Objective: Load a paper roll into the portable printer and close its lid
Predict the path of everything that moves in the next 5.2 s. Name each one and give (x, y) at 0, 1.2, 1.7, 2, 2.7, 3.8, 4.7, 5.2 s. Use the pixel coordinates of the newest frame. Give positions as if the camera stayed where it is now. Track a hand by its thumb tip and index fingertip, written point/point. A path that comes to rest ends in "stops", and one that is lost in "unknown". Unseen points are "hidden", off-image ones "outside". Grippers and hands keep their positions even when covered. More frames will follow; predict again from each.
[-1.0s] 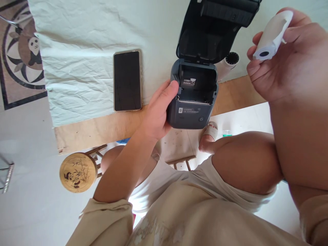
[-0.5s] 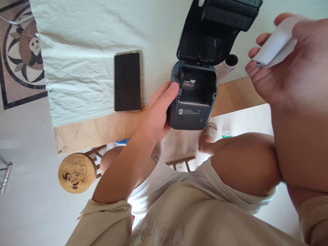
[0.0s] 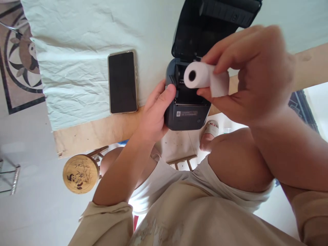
dark portable label printer: (189, 92) (191, 83) (188, 94) stops
white paper roll with narrow core: (205, 77) (191, 98) (184, 123) (186, 122) stops
left hand: (173, 83)/(184, 82) (188, 104)/(176, 71) (172, 95)/(179, 79) (178, 93)/(181, 88) (182, 92)/(182, 88) (182, 93)/(183, 86) (181, 92)/(182, 87) (177, 88)/(182, 84)

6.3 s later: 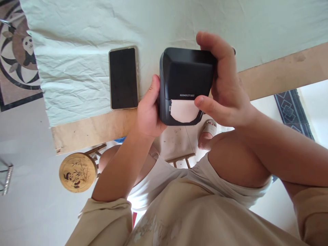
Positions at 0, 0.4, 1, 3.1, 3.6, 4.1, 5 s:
dark portable label printer: (187, 85) (187, 87) (194, 81) (190, 81) (189, 80) (190, 84) (188, 76)
white paper roll with narrow core: (184, 111) (184, 111) (192, 93) (260, 45) stops
thin white paper roll with wide black core: (228, 55) (228, 55) (228, 55) (228, 55) (218, 62) (204, 74) (187, 89)
left hand: (157, 73)/(182, 72) (159, 77)/(179, 76) (163, 74)/(189, 82) (165, 73)/(190, 77) (164, 73)/(190, 76) (165, 76)/(187, 79) (183, 96)/(180, 85)

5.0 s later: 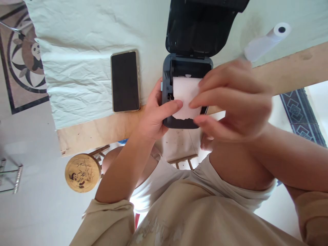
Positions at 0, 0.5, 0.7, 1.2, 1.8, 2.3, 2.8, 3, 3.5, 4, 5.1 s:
dark portable label printer: (188, 79) (190, 82) (190, 83) (190, 89) (189, 90) (190, 90) (190, 90) (190, 90) (189, 89) (192, 82) (188, 83)
thin white paper roll with wide black core: (187, 93) (190, 94) (188, 101) (188, 116) (187, 118) (189, 116) (189, 113) (187, 115) (183, 115) (197, 92) (278, 36)
left hand: (183, 98)/(180, 87) (184, 100)/(180, 87) (181, 98)/(179, 84) (182, 93)/(181, 79) (178, 95)/(180, 90) (177, 90)/(183, 81) (160, 77)/(185, 81) (157, 76)/(184, 82) (158, 74)/(183, 76) (171, 84)/(186, 87) (163, 79)/(180, 79)
right hand: (194, 116)/(195, 102) (222, 75)/(229, 33) (211, 94)/(214, 67) (196, 104)/(197, 53) (194, 104)/(197, 57) (194, 104)/(197, 57) (195, 100)/(197, 56) (199, 108)/(197, 55) (200, 106)/(211, 47) unknown

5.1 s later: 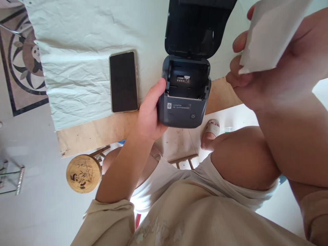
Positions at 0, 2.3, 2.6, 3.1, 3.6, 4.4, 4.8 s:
dark portable label printer: (186, 82) (188, 86) (189, 88) (187, 81) (189, 82) (187, 88) (186, 90)
white paper roll with narrow core: hidden (206, 70) (198, 80) (188, 95) (189, 95) (186, 117) (186, 114)
thin white paper roll with wide black core: (274, 33) hidden hidden (227, 50) stops
left hand: (160, 78)/(178, 78) (170, 80)/(183, 84) (174, 81)/(183, 81) (175, 87)/(180, 82) (184, 104)/(179, 83) (178, 100)/(175, 79) (176, 90)/(177, 82)
right hand: (276, 19)/(237, 37) (198, 90)/(210, 66) (204, 87)/(206, 82) (198, 106)/(196, 109) (239, 52)/outside (199, 103)/(197, 48) (192, 100)/(193, 59)

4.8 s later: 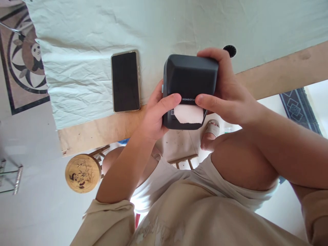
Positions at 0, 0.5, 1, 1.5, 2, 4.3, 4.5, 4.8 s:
dark portable label printer: (189, 90) (189, 90) (190, 89) (190, 89) (190, 89) (189, 81) stops
white paper roll with narrow core: (189, 114) (187, 115) (188, 114) (189, 113) (190, 114) (269, 38) stops
left hand: (180, 91)/(180, 82) (179, 93)/(181, 85) (168, 80)/(185, 81) (159, 75)/(188, 80) (158, 80)/(181, 82) (161, 78)/(183, 81) (161, 78)/(184, 78) (164, 79)/(186, 79)
right hand: (195, 100)/(196, 60) (195, 102)/(197, 60) (196, 101)/(198, 58) (195, 100)/(197, 59) (196, 101)/(198, 58) (268, 50)/(292, 3) (222, 74)/(225, 40) (227, 68)/(231, 23)

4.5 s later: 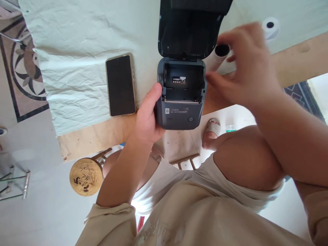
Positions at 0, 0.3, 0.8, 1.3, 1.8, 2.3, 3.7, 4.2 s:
dark portable label printer: (182, 83) (182, 83) (182, 88) (181, 83) (186, 83) (182, 90) (185, 94) (186, 93)
thin white paper roll with wide black core: (217, 57) (221, 48) (205, 69) (186, 93) (188, 98) (184, 111) (185, 117) (182, 116)
left hand: (153, 81)/(177, 80) (156, 83)/(178, 81) (160, 82)/(177, 86) (167, 86)/(175, 85) (183, 108)/(176, 83) (180, 106)/(170, 86) (152, 82)/(179, 83) (155, 81)/(180, 81)
right hand: (216, 74)/(217, 39) (221, 67)/(222, 21) unknown

